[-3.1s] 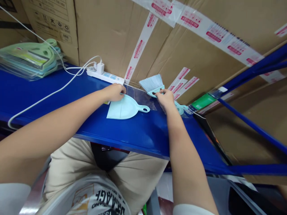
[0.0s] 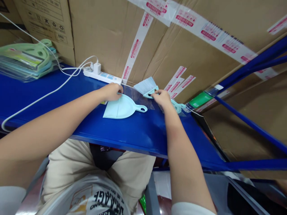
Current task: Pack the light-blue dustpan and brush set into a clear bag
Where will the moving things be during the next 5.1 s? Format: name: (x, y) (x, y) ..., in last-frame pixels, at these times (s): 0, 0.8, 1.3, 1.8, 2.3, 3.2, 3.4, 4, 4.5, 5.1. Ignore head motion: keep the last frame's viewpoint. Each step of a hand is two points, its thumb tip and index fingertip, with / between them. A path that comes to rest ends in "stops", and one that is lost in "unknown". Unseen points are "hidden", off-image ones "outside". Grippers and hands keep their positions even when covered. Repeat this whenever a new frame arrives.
light-blue hand brush: (148, 89) (143, 87) (140, 83) (136, 85) (131, 87) (137, 97) stops
left hand: (119, 95)/(121, 96) (114, 85)/(116, 83) (114, 76)/(114, 76) (108, 59)/(100, 67) (113, 71)/(111, 75) (118, 75)/(115, 72) (119, 77)/(114, 71) (115, 79)/(114, 71) (114, 79)/(114, 76) (115, 80)/(114, 77)
right hand: (150, 96)/(152, 96) (145, 95)/(146, 95) (143, 94)/(142, 92) (141, 97)/(139, 92) (140, 97)/(135, 91) (145, 99)/(147, 97) (152, 93)/(158, 93) (155, 93)/(151, 94) (156, 89)/(151, 87) (160, 86)/(153, 86)

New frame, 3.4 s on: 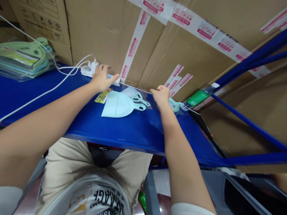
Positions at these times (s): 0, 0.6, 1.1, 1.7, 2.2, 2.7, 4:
light-blue hand brush: (135, 96) (135, 96) (135, 96) (135, 96) (135, 96) (135, 94) (124, 104)
left hand: (117, 76)/(112, 70) (114, 78)/(112, 70) (112, 78)/(112, 75) (113, 79)/(112, 76) (112, 79)/(113, 77) (112, 80)/(112, 78) (110, 76)/(109, 77)
right hand: (151, 92)/(156, 91) (153, 91)/(149, 92) (155, 87)/(150, 86) (158, 84)/(151, 85) (144, 98)/(143, 96) (141, 102)/(140, 95) (137, 106)/(131, 103)

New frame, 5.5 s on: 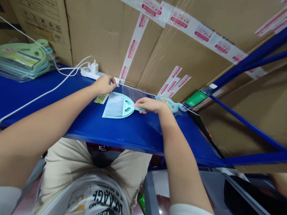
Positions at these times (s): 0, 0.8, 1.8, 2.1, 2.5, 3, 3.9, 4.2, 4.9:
light-blue hand brush: (123, 107) (126, 89) (116, 86) (114, 84) (118, 83) (124, 79) (123, 78) (123, 78) (129, 83)
light-blue dustpan: (120, 107) (123, 88) (113, 86) (112, 84) (116, 82) (121, 79) (120, 78) (119, 77) (127, 83)
clear plastic bag: (135, 96) (135, 96) (139, 98) (139, 97) (138, 94) (137, 87) (133, 84) (131, 85) (126, 83)
left hand: (115, 87)/(116, 87) (122, 84)/(124, 82) (112, 83)/(113, 80) (111, 81)/(112, 77) (113, 79)/(115, 76) (115, 73)/(118, 71) (113, 72)/(116, 72) (112, 70)/(114, 70) (113, 74)/(108, 74)
right hand: (131, 108)/(137, 110) (136, 93)/(139, 93) (143, 94)/(144, 92) (148, 97)/(147, 89) (147, 94)/(145, 85) (145, 91)/(143, 75) (148, 86)/(149, 77) (144, 83)/(145, 85) (148, 88)/(150, 87)

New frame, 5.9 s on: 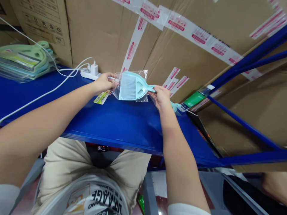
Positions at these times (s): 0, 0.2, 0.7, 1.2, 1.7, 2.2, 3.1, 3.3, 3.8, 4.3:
light-blue hand brush: (135, 87) (137, 85) (143, 84) (139, 86) (139, 95) (138, 101) stops
light-blue dustpan: (133, 87) (135, 85) (141, 84) (138, 86) (137, 95) (136, 101) (135, 102) stops
clear plastic bag: (130, 86) (131, 85) (136, 84) (134, 85) (135, 95) (134, 101) (133, 101) stops
left hand: (116, 89)/(117, 79) (116, 88)/(117, 77) (120, 91)/(121, 83) (120, 85)/(119, 80) (109, 92)/(106, 87) (110, 94)/(107, 90) (114, 94)/(111, 88) (113, 95)/(111, 89) (115, 100)/(118, 95) (114, 100)/(119, 96)
right hand: (151, 86)/(153, 86) (153, 86)/(154, 86) (157, 86)/(159, 86) (156, 87)/(158, 85) (154, 93)/(156, 90) (149, 99)/(147, 100) (150, 97)/(149, 98) (149, 97)/(148, 98) (144, 96)/(143, 97) (132, 94)/(129, 93)

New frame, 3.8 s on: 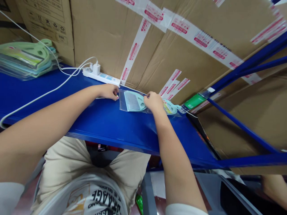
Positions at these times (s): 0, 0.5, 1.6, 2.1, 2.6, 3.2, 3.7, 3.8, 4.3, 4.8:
yellow-green paper label card: (104, 97) (105, 98) (128, 90) (135, 86) (141, 86) (130, 88) (131, 88) (132, 87) (133, 84) (136, 85)
left hand: (117, 100)/(119, 95) (116, 99)/(120, 96) (125, 97)/(132, 84) (122, 93)/(126, 83) (128, 92)/(128, 71) (129, 92)/(131, 86) (127, 93)/(129, 89) (126, 92)/(128, 88) (125, 91)/(126, 88) (123, 92)/(124, 90)
right hand: (145, 97)/(144, 98) (133, 95)/(131, 93) (131, 88)/(138, 87) (144, 84)/(149, 84) (145, 83)/(150, 84) (129, 87)/(132, 88) (128, 87)/(133, 89) (131, 86)/(135, 88) (141, 82)/(145, 82) (139, 84)/(145, 79)

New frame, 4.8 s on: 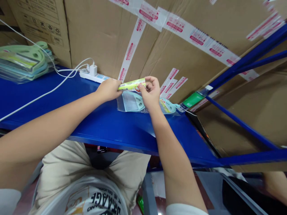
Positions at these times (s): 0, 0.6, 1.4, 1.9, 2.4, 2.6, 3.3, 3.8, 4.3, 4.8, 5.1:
yellow-green paper label card: (132, 85) (124, 97) (117, 93) (118, 95) (115, 94) (115, 93) (116, 94) (114, 95) (117, 99) stops
left hand: (120, 92)/(121, 90) (127, 89)/(129, 88) (120, 88)/(117, 84) (121, 92)/(119, 88) (120, 90)/(117, 87) (120, 89)/(117, 86) (119, 89)/(118, 85) (118, 91)/(117, 86) (121, 96)/(119, 90) stops
right hand: (136, 84)/(141, 79) (130, 88)/(133, 84) (80, 201)/(93, 196) (92, 141)/(91, 146) (141, 77)/(130, 83) (135, 90)/(130, 96) (135, 92)/(129, 93) (126, 101)/(130, 95) (127, 101)/(127, 93) (125, 102)/(127, 94) (126, 101)/(127, 96)

